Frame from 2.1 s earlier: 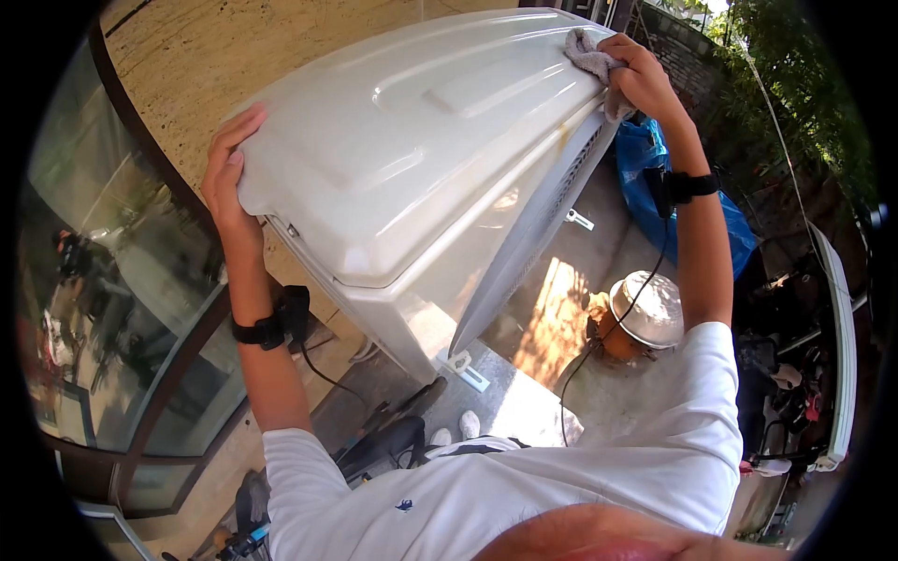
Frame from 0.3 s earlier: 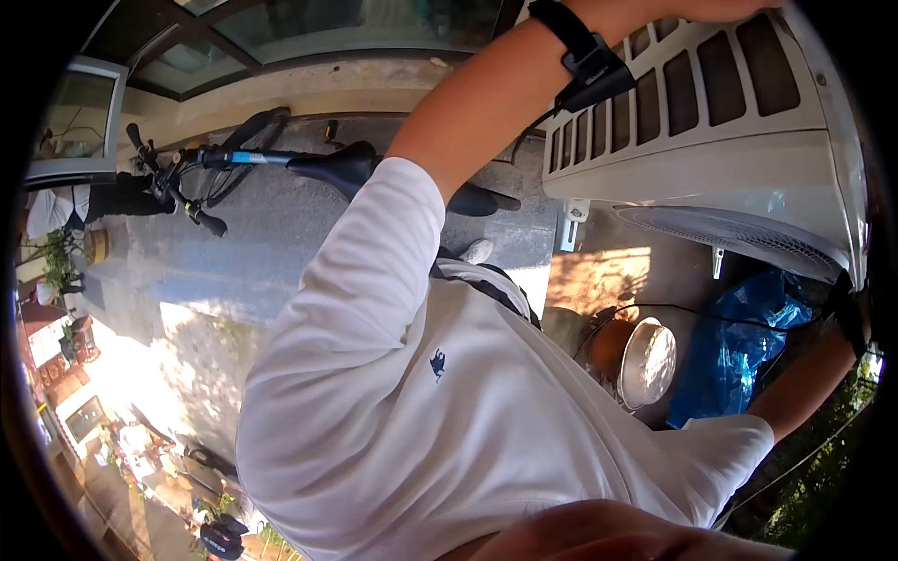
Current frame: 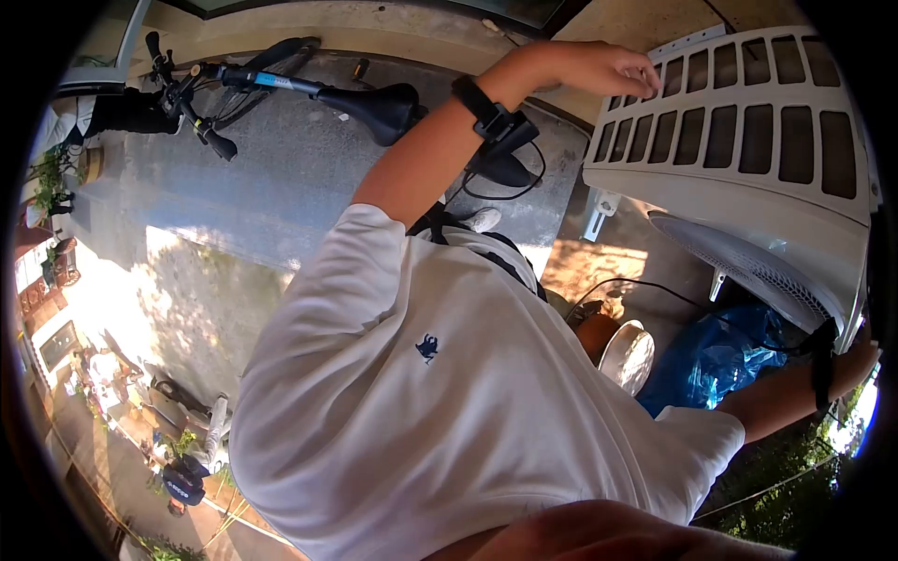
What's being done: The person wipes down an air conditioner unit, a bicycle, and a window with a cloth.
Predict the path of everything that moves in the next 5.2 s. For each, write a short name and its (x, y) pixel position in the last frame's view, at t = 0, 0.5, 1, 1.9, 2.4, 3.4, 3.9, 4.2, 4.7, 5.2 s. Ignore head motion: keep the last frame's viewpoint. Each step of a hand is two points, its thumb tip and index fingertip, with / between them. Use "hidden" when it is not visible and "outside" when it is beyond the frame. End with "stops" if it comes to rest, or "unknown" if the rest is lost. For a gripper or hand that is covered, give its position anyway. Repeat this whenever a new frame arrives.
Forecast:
gray cleaning cloth: hidden (819, 300) (412, 145) (306, 113) (335, 89) (347, 97) (215, 109) (214, 140) (220, 127) (235, 145)
left hand: (644, 92)/(658, 90) (451, 138)/(449, 136) (429, 204)/(422, 130) (315, 119)/(306, 112) (365, 113)/(362, 83) (351, 127)/(360, 96) (212, 128)/(198, 108) (230, 152)/(209, 138) (231, 142)/(213, 126) (248, 156)/(229, 144)

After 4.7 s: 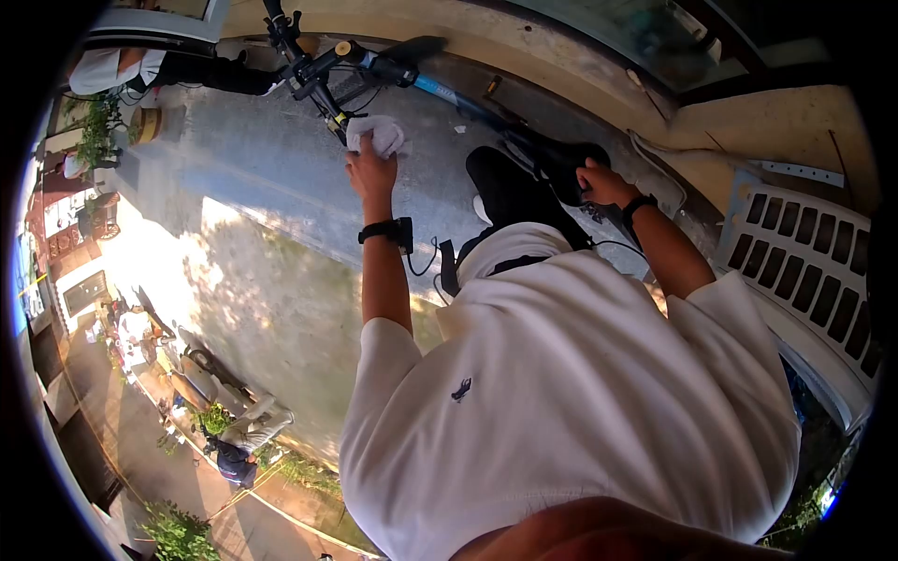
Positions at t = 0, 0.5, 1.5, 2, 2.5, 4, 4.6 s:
gray cleaning cloth: (376, 135) (397, 163) (382, 154) (372, 156) (385, 149) (300, 18) (253, 31)
black and blue bicycle: (452, 97) (452, 97) (452, 97) (452, 97) (452, 97) (452, 97) (435, 81)
left hand: (390, 157)/(367, 131) (412, 180)/(390, 160) (392, 173)/(368, 153) (376, 150)/(355, 146) (401, 160)/(376, 145) (326, 52)/(304, 43) (373, 138)/(320, 135)
right hand: (587, 198)/(588, 186) (586, 196)/(588, 184) (585, 189)/(588, 187) (589, 197)/(592, 187) (590, 192)/(592, 186) (322, 12)/(298, 8) (269, 27)/(253, 35)

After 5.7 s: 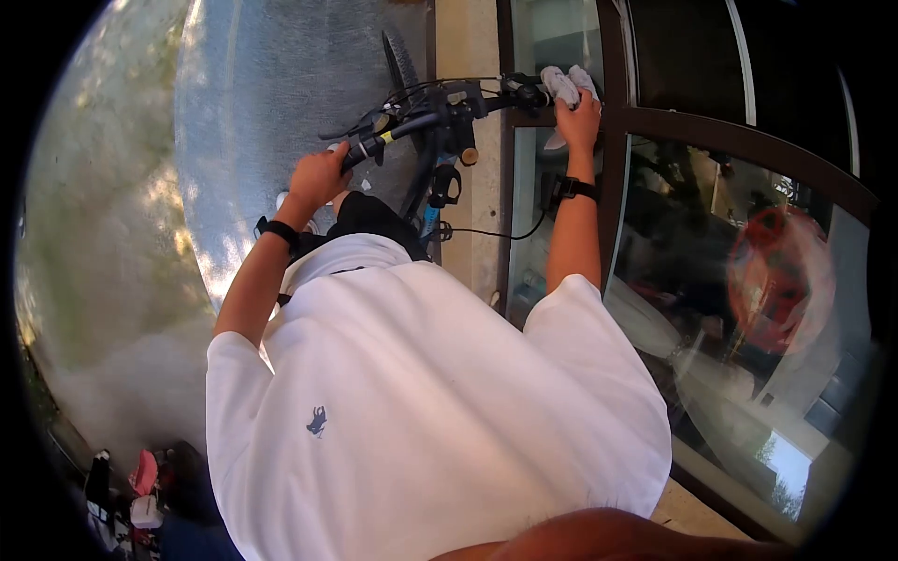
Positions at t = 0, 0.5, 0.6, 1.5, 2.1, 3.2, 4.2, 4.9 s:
gray cleaning cloth: (565, 88) (580, 118) (581, 125) (465, 97) (481, 87) (422, 100) (467, 108) (407, 127)
left hand: (346, 172)/(342, 153) (342, 166)/(338, 150) (342, 163)/(338, 147) (343, 164)/(337, 167) (376, 119)/(369, 125) (397, 111)/(419, 85) (426, 130)/(455, 103) (365, 134)/(390, 119)
right hand: (558, 101)/(578, 88) (576, 109)/(584, 108) (572, 116)/(581, 115) (450, 105)/(468, 94) (474, 84)/(486, 100) (413, 125)/(449, 101) (456, 133)/(493, 106) (395, 149)/(411, 123)

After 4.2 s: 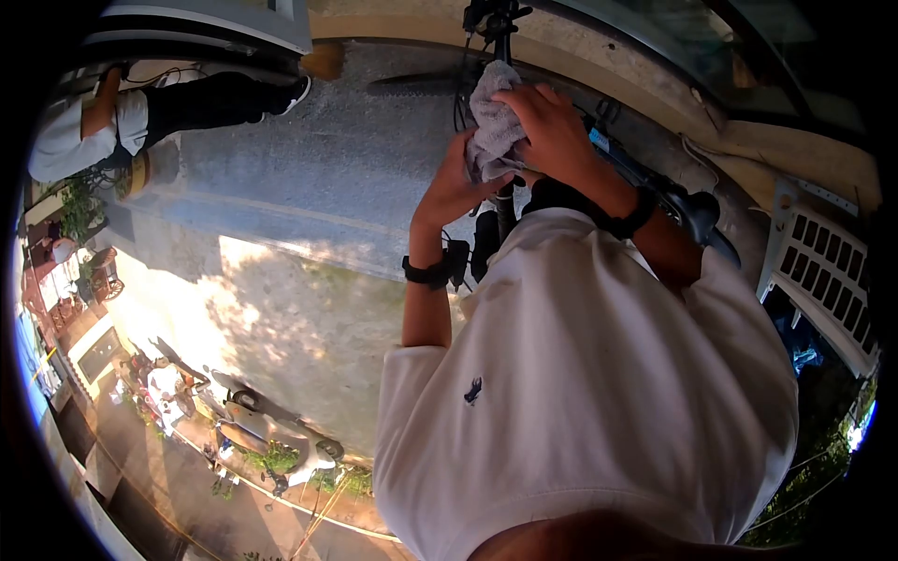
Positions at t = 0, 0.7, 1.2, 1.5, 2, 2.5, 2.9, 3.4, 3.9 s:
gray cleaning cloth: (495, 123) (496, 165) (481, 156) (508, 179) (490, 158) (454, 187) (483, 203) (465, 232) (467, 196)
left hand: (508, 176)/(486, 132) (489, 202)/(482, 172) (471, 174)/(463, 146) (495, 190)/(486, 159) (513, 165)/(495, 144) (411, 198)/(393, 178) (468, 205)/(459, 184) (446, 243)/(437, 220) (478, 196)/(468, 186)
right hand: (521, 140)/(500, 100) (513, 186)/(495, 168) (503, 176)/(489, 156) (535, 186)/(524, 170) (527, 180)/(525, 143) (508, 150)/(505, 129) (478, 25)/(473, 16) outside outside

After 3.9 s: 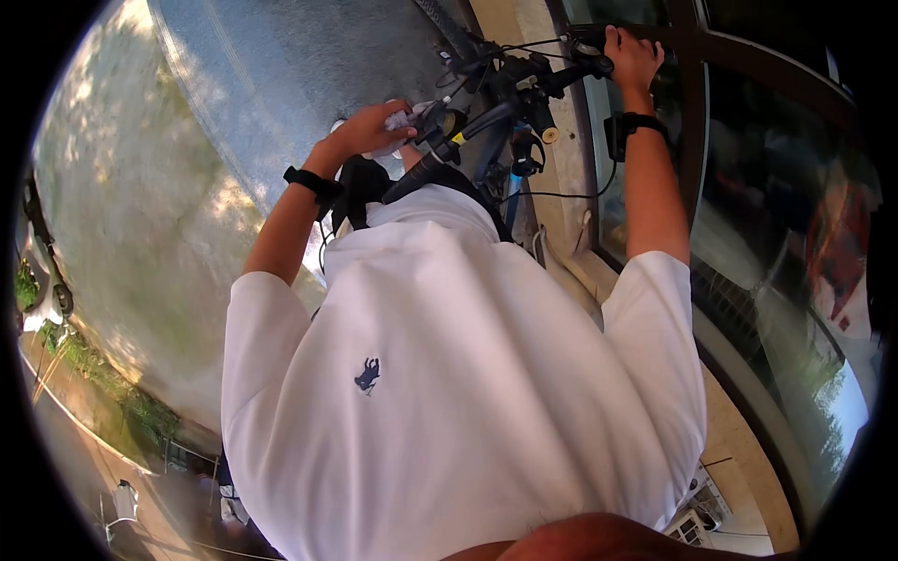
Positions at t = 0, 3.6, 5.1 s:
gray cleaning cloth: (403, 123) (445, 157) (551, 10)
black and blue bicycle: (515, 180) (563, 184) (519, 185)
left hand: (414, 133)/(410, 118) (432, 174)/(468, 160) (568, 11)/outside
right hand: (609, 30)/(613, 36) (650, 40)/(648, 33) (429, 179)/(458, 190)

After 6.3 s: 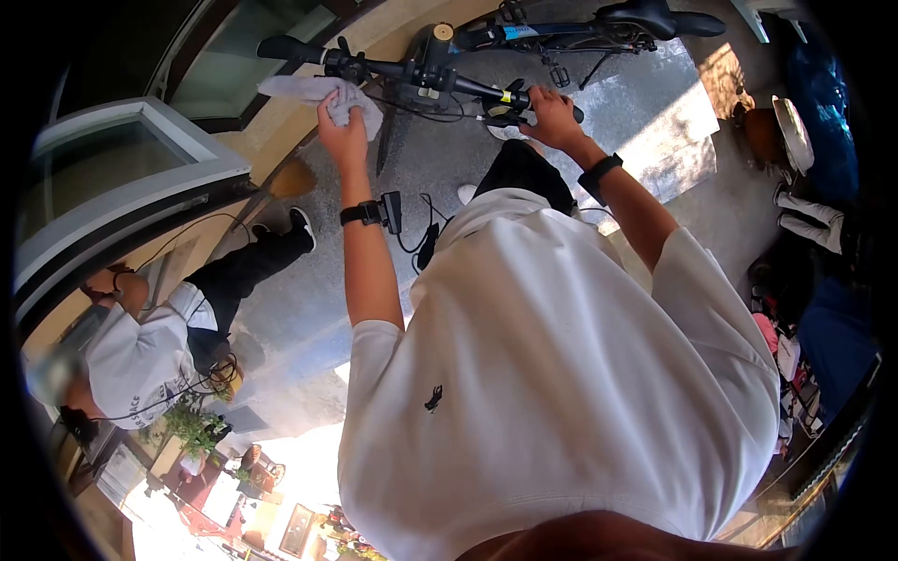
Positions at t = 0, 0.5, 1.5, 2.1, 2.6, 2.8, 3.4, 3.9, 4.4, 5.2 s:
gray cleaning cloth: (334, 101) (332, 93) (425, 126) (467, 118) (495, 123) (475, 120) (518, 140) (506, 134) (532, 154) (540, 142)
left hand: (350, 104)/(328, 90) (328, 81)/(306, 78) (458, 137)/(447, 118) (505, 135)/(491, 108) (528, 147)/(527, 122) (499, 148)/(505, 122) (544, 168)/(546, 142) (544, 146)/(534, 127) (516, 159)/(504, 147) (514, 136)/(522, 130)
right hand: (523, 126)/(531, 99) (522, 127)/(530, 100) (522, 125)/(529, 95) (534, 129)/(531, 98) (534, 109)/(528, 94) (535, 107)/(528, 91) (531, 112)/(524, 95) stops

